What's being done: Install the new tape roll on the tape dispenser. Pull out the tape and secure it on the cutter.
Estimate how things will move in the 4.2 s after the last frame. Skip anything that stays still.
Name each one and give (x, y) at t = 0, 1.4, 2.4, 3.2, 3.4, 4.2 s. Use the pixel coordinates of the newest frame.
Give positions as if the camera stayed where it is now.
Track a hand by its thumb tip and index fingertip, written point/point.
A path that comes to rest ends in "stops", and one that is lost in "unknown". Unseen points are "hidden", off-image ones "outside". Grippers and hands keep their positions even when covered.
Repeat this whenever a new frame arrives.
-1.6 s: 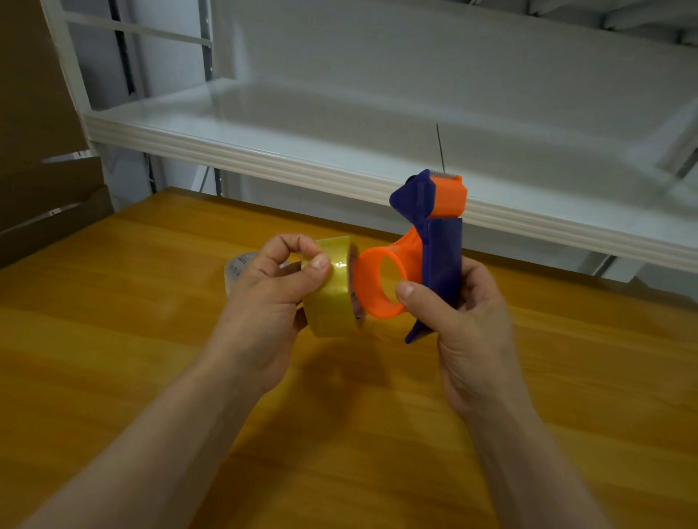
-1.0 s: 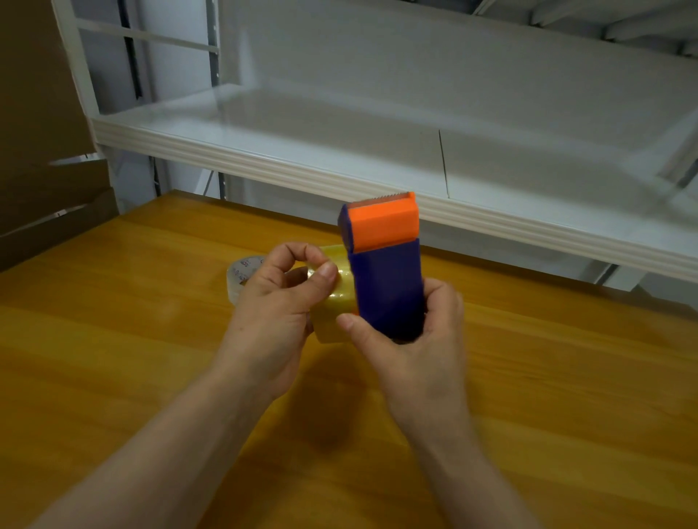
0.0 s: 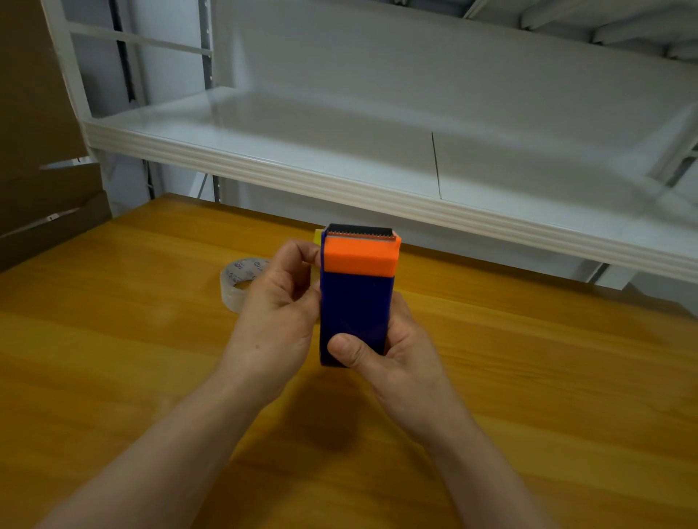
blue and orange tape dispenser: (358, 294) (329, 330) (359, 364) (377, 365) (376, 358) (398, 343)
yellowish clear tape roll: (317, 238) hidden hidden (364, 310) (368, 305) (381, 296)
left hand: (327, 277)/(337, 266) (333, 288)/(339, 292) (369, 311)/(368, 321) (372, 323)/(379, 294) (357, 337)/(369, 278) (386, 354)/(387, 337)
right hand: (325, 339)/(326, 298) (400, 309)/(337, 271) (386, 325)/(369, 303) (382, 310)/(383, 313) (386, 304)/(389, 307) (411, 295)/(414, 301)

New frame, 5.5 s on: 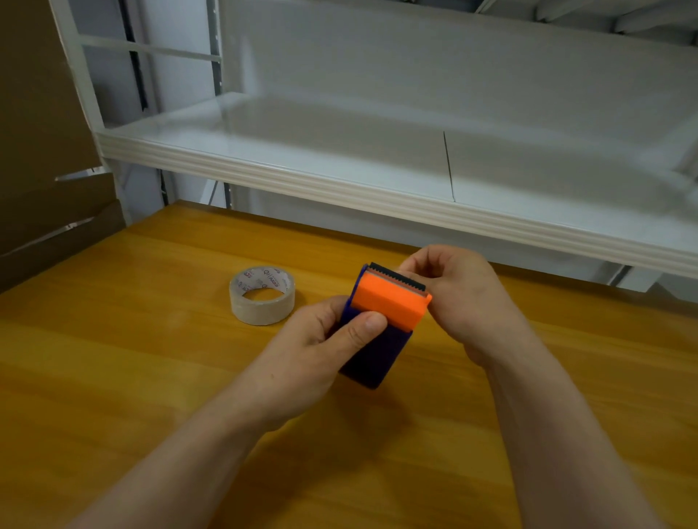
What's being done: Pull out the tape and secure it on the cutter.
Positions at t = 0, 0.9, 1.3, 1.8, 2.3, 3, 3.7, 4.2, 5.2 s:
blue and orange tape dispenser: (384, 325) (363, 332) (368, 337) (386, 331) (387, 318) (381, 311) (376, 305) stops
yellowish clear tape roll: hidden hidden hidden hidden (369, 269) (374, 253) (380, 247) (387, 251) (389, 250)
left hand: (378, 322)/(400, 318) (348, 293)/(373, 306) (368, 305)/(385, 328) (386, 329)/(400, 330) (393, 331)/(405, 302) (383, 321)/(395, 293) (373, 311)/(389, 284) (374, 314)/(389, 288) (376, 303)/(389, 284)
right hand: (393, 273)/(399, 279) (394, 274)/(397, 284) (400, 283)/(398, 290) (402, 258)/(405, 276) (388, 258)/(402, 257) (398, 235)/(402, 245) (398, 222)/(405, 236) (416, 203)/(426, 213) (415, 216)/(423, 218)

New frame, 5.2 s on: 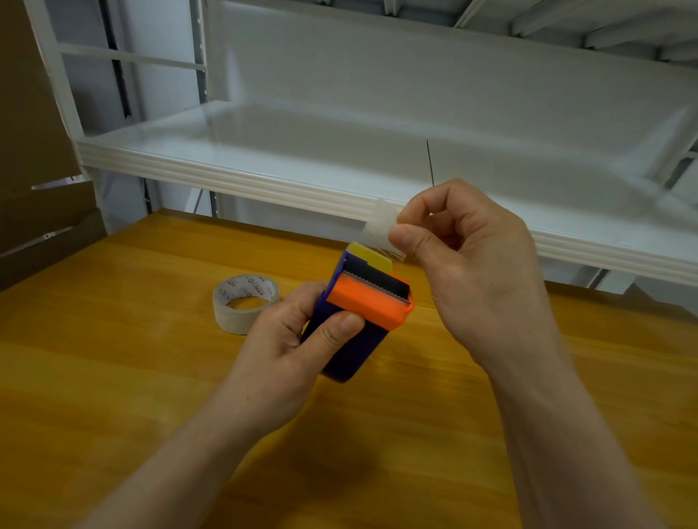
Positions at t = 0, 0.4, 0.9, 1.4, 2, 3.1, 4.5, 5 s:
blue and orange tape dispenser: (360, 312) (356, 311) (359, 313) (360, 310) (352, 305) (350, 300) (363, 311) (375, 320)
yellowish clear tape roll: (368, 257) (364, 257) (365, 259) (367, 257) (362, 249) (336, 242) (377, 253) (380, 257)
left hand: (354, 310)/(369, 291) (352, 310)/(364, 290) (357, 314)/(365, 296) (354, 313)/(371, 286) (345, 304)/(363, 285) (347, 308)/(363, 282) (353, 316)/(378, 289) (370, 326)/(390, 300)
right hand: (393, 225)/(401, 226) (385, 229)/(394, 229) (387, 227)/(388, 212) (396, 226)/(390, 225) (383, 234)/(376, 232) (376, 227)/(373, 236) (417, 271)/(402, 269) (415, 289)/(403, 289)

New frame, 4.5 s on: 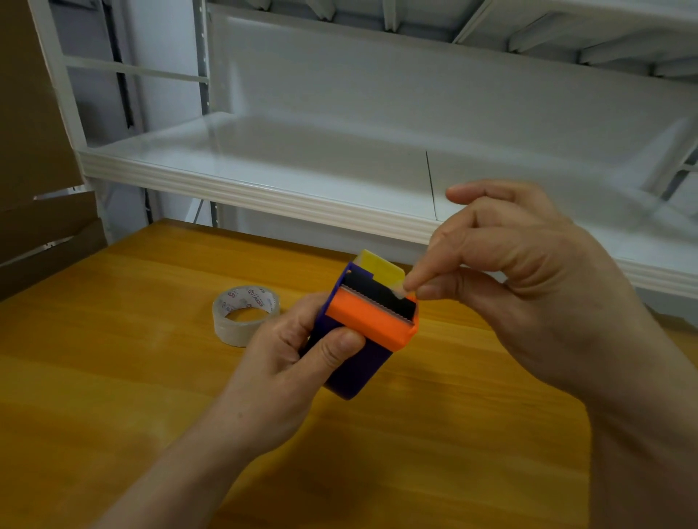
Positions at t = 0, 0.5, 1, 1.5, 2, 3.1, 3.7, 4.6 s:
blue and orange tape dispenser: (364, 327) (377, 336) (383, 338) (381, 334) (376, 326) (367, 319) (372, 325) (378, 329)
yellowish clear tape roll: (378, 268) (382, 273) (369, 272) (362, 273) (353, 265) (354, 256) (361, 257) (361, 265)
left hand: (355, 332)/(379, 304) (372, 343)/(392, 316) (379, 351)/(394, 335) (380, 345)/(396, 326) (374, 338)/(387, 312) (363, 325)/(374, 295) (366, 331)/(381, 304) (379, 340)/(390, 311)
right hand: (419, 287)/(404, 285) (418, 305)/(406, 305) (400, 299)/(385, 284) (388, 273)/(388, 280) (382, 264)/(379, 270) (394, 269)/(387, 262) (394, 265)/(388, 274) (398, 285)/(382, 280)

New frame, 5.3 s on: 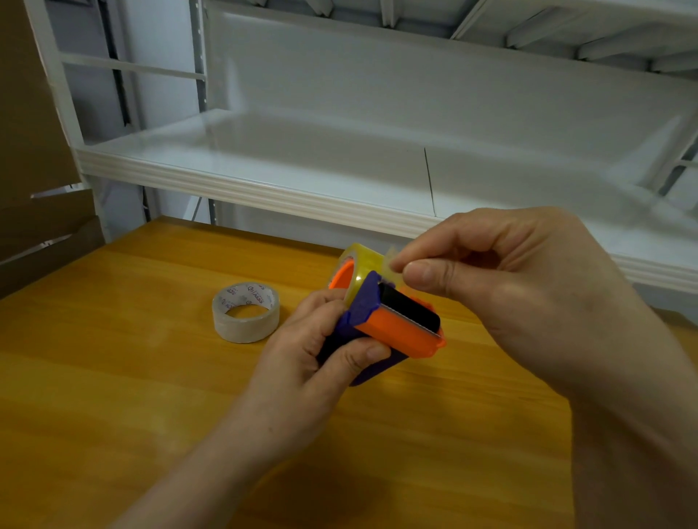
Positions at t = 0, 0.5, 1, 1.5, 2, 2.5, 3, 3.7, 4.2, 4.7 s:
blue and orange tape dispenser: (384, 328) (377, 320) (378, 319) (375, 317) (369, 317) (361, 310) (345, 304) (327, 301) (314, 309) (294, 305)
yellowish clear tape roll: (361, 267) (371, 258) (366, 254) (363, 248) (353, 249) (352, 247) (314, 255) (288, 268) hidden hidden
left hand: (382, 341)/(396, 315) (372, 327)/(382, 298) (372, 328)/(384, 302) (374, 325)/(385, 302) (365, 328)/(382, 305) (359, 320)/(374, 293) (345, 310)/(359, 295) (333, 295)/(343, 298) (315, 284)/(337, 291) (303, 284)/(330, 297)
right hand: (402, 268)/(395, 268) (410, 268)/(401, 269) (396, 251)/(396, 259) (399, 254)/(397, 265) (388, 256)/(384, 265) unknown

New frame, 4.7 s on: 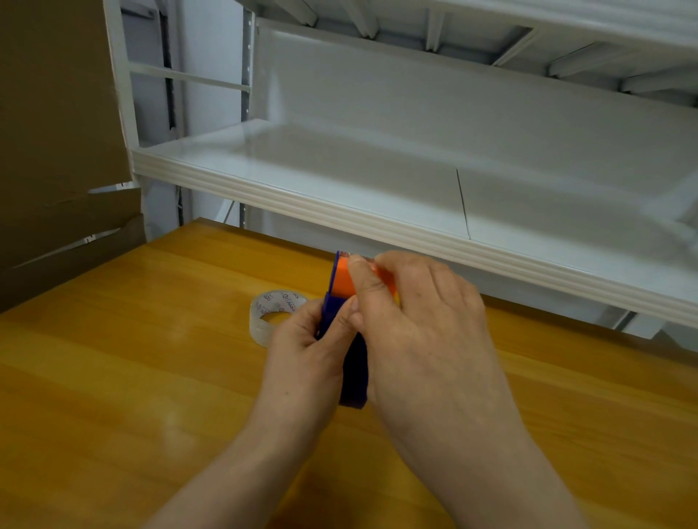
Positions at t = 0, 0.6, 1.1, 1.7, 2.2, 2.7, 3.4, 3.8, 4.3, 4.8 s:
blue and orange tape dispenser: (347, 321) (338, 309) (364, 312) (364, 349) (361, 350) (363, 352) (376, 335) (377, 333) stops
left hand: (360, 302)/(380, 315) (354, 292)/(375, 304) (371, 302)/(393, 303) (363, 306)/(407, 333) (343, 291)/(380, 306) (313, 281)/(357, 300) (320, 279)/(367, 304) (323, 280)/(372, 311) (323, 285)/(376, 321) (321, 288)/(376, 322)
right hand: (367, 329)/(373, 266) (359, 321)/(356, 250) (385, 333)/(385, 268) (389, 369)/(383, 314) (399, 392)/(396, 358) (399, 389)/(426, 319) (377, 390)/(388, 364) (380, 387)/(392, 354) (383, 388)/(411, 326) (401, 383)/(395, 334)

